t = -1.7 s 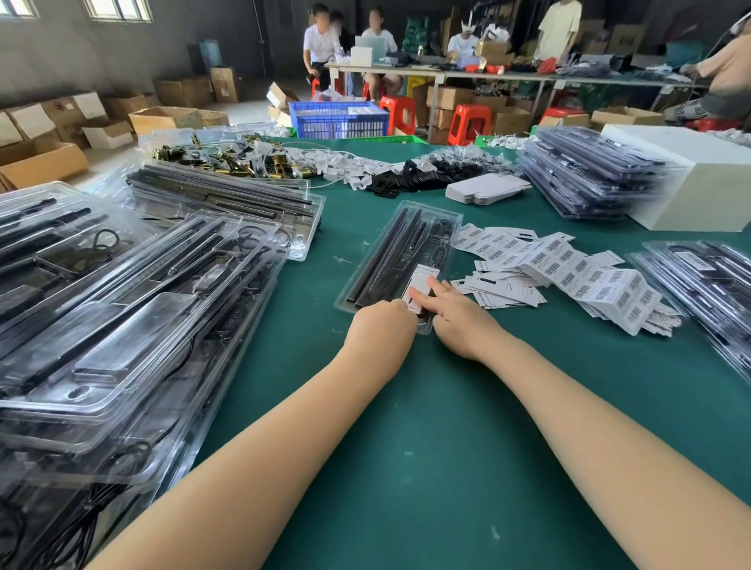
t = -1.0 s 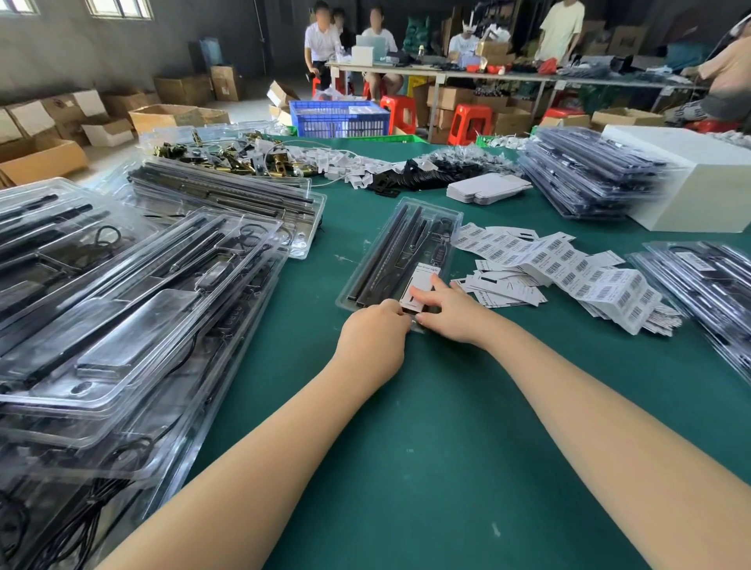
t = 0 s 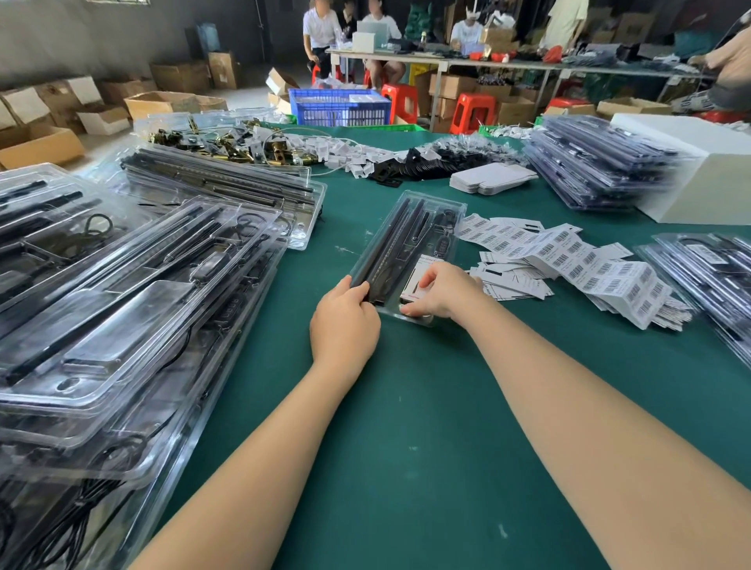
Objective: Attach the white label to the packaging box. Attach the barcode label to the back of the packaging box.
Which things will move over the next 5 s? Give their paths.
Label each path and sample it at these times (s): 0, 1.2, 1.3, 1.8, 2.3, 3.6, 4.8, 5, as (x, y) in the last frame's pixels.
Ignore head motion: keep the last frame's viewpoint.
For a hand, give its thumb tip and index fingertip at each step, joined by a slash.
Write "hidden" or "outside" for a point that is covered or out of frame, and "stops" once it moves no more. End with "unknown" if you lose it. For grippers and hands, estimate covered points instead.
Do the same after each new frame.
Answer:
clear plastic package with white label: (408, 253) (402, 256) (399, 250) (394, 212) (396, 218) (453, 311) (467, 321) (467, 321)
strip of barcode labels: (563, 256) (563, 256) (563, 256) (563, 256) (563, 256) (568, 252) (403, 227) (399, 246)
left hand: (354, 302)/(362, 282) (366, 301)/(356, 277) (364, 304)/(346, 273) (373, 292)/(353, 278) (368, 292)/(351, 278) (343, 292)/(322, 267) (411, 315)/(391, 291) (398, 306)/(397, 303)
right hand: (395, 305)/(422, 292) (408, 311)/(438, 286) (412, 313)/(431, 283) (428, 311)/(446, 257) (428, 294)/(430, 286) (586, 308)/(597, 270) (421, 250)/(405, 252) (476, 255)/(464, 250)

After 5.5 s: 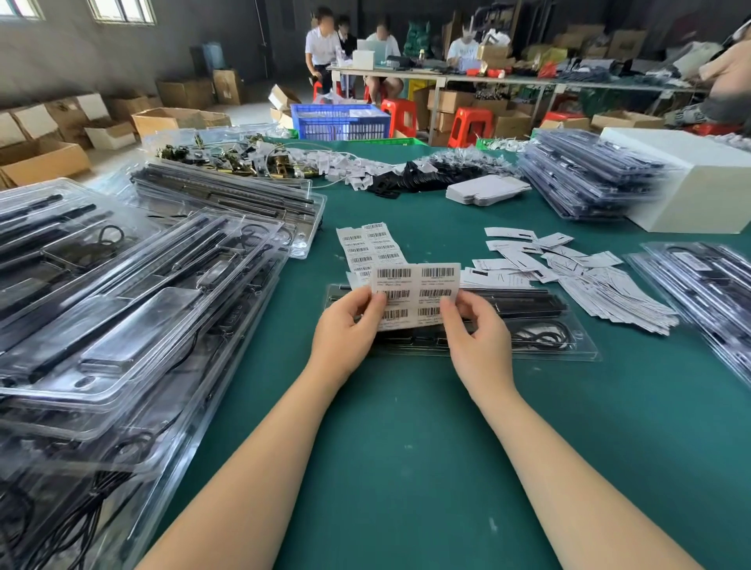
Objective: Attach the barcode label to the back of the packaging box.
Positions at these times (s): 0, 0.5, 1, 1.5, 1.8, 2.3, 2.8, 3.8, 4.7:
strip of barcode labels: (399, 280) (408, 276) (404, 274) (408, 270) (405, 272) (517, 244) (556, 254) stops
small barcode sticker: hidden hidden hidden (420, 312) (412, 318) (336, 288) (374, 288) (381, 320) (383, 325)
left hand: (382, 294)/(392, 302) (388, 292)/(390, 314) (385, 292)/(361, 270) (422, 317)/(416, 306) (404, 306)/(409, 311) (320, 275)/(328, 278) (377, 296)/(378, 288) (332, 293)/(332, 281) (358, 311)/(367, 303)
right hand: (444, 300)/(440, 295) (426, 313)/(438, 296) (428, 310)/(425, 319) (420, 331)/(422, 335) (408, 326)/(409, 328) (625, 265)/(643, 275) (393, 297)/(389, 316) (400, 303)/(399, 321) (403, 321)/(388, 308)

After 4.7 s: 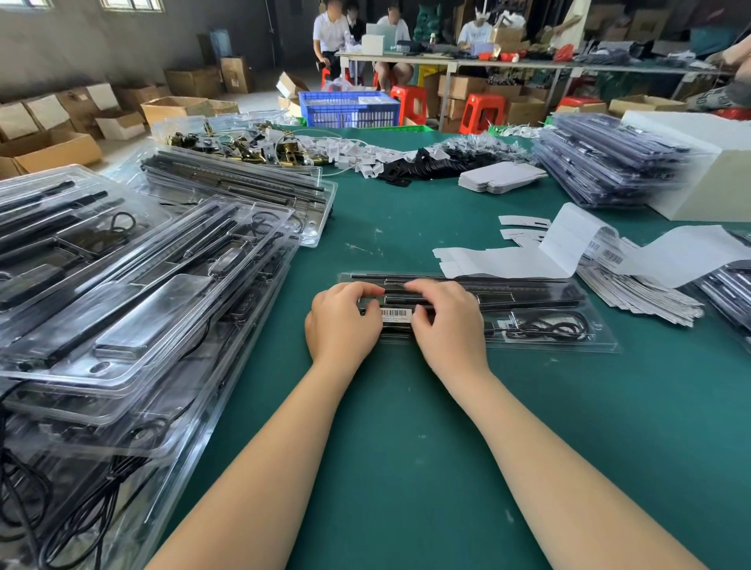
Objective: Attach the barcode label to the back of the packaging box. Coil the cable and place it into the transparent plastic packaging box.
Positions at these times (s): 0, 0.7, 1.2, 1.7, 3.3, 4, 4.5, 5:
left hand: (370, 300)/(379, 292) (371, 299)/(375, 286) (321, 286)/(308, 258) unknown
right hand: (416, 310)/(400, 297) (564, 308)/(581, 306) (598, 275)/(583, 282) unknown

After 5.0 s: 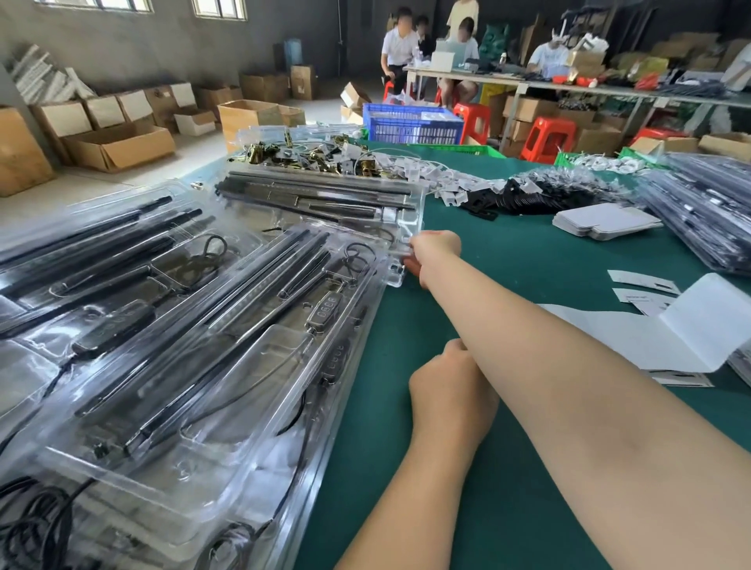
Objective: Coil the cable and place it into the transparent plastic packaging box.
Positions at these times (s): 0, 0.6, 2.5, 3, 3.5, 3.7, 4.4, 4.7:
clear plastic package with rods and cord: (229, 347) (229, 347) (180, 318) (502, 167) outside outside (586, 308) (516, 301)
black USB cable: (35, 535) (35, 535) (39, 562) (278, 416) (662, 182) (648, 320) (551, 479) (508, 424)
right hand: (416, 244)/(414, 233) (347, 244)/(385, 251) (330, 272)/(317, 270) unknown

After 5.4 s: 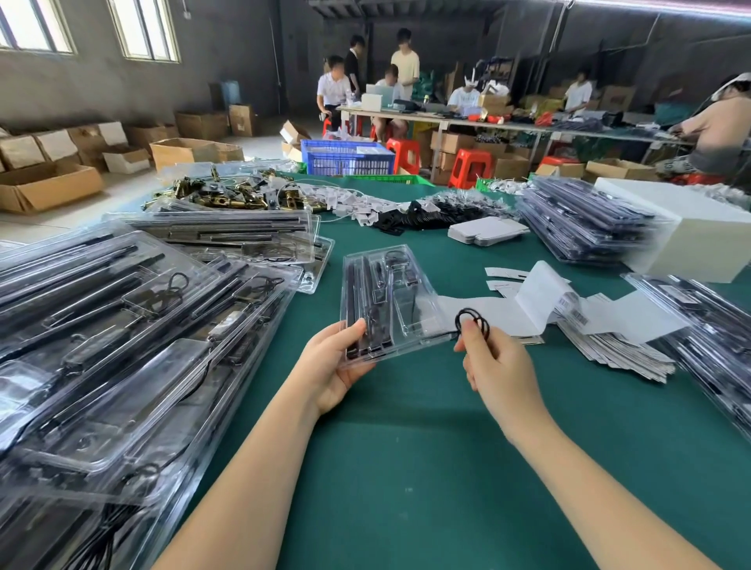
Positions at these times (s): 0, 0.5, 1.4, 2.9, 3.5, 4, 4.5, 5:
clear plastic package with rods and cord: (392, 303) (388, 315) (377, 315) stops
black USB cable: (472, 326) (470, 369) (501, 355) (420, 313) (430, 311) (416, 312) (415, 313) (436, 320)
left hand: (366, 322)/(370, 325) (369, 329)/(361, 316) (418, 378)/(413, 380) (413, 314)/(429, 319) (438, 316)/(449, 312) (421, 307)/(431, 317) (417, 309)/(427, 315) (439, 320)/(451, 325)
right hand: (459, 325)/(455, 360) (456, 359)/(463, 393) (498, 355)/(494, 350) (473, 323)/(471, 311) (441, 335)/(434, 309) (435, 344)/(427, 328) (471, 314)/(477, 309) (450, 312)/(454, 299)

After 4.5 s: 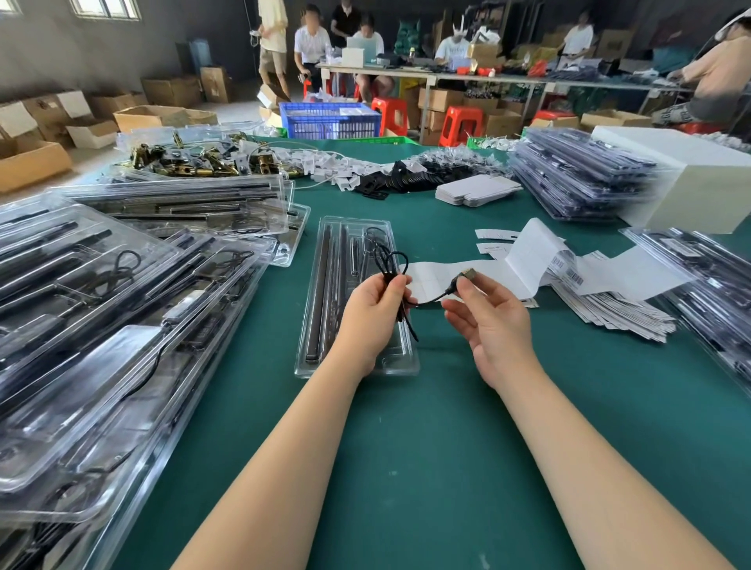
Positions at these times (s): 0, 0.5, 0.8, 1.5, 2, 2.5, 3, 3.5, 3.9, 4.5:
black USB cable: (397, 282) (420, 289) (423, 293) (426, 287) (451, 278) (505, 274) (487, 295) (438, 329) (430, 309) (428, 304)
left hand: (399, 277)/(411, 284) (424, 289)/(436, 294) (430, 288)/(440, 306) (430, 285)/(439, 302) (446, 288)/(449, 300) (447, 329)/(448, 305) (419, 311)/(426, 307) (421, 319)/(426, 310) (420, 319)/(416, 301) (373, 293)/(391, 275)
right hand: (459, 281)/(465, 275) (435, 279)/(438, 265) (431, 284)/(437, 275) (432, 270)/(440, 269) (445, 263)/(431, 277) (515, 247)/(503, 256) (478, 259)/(474, 277) (428, 304)/(423, 328) (421, 307)/(427, 327) (423, 309)/(426, 326)

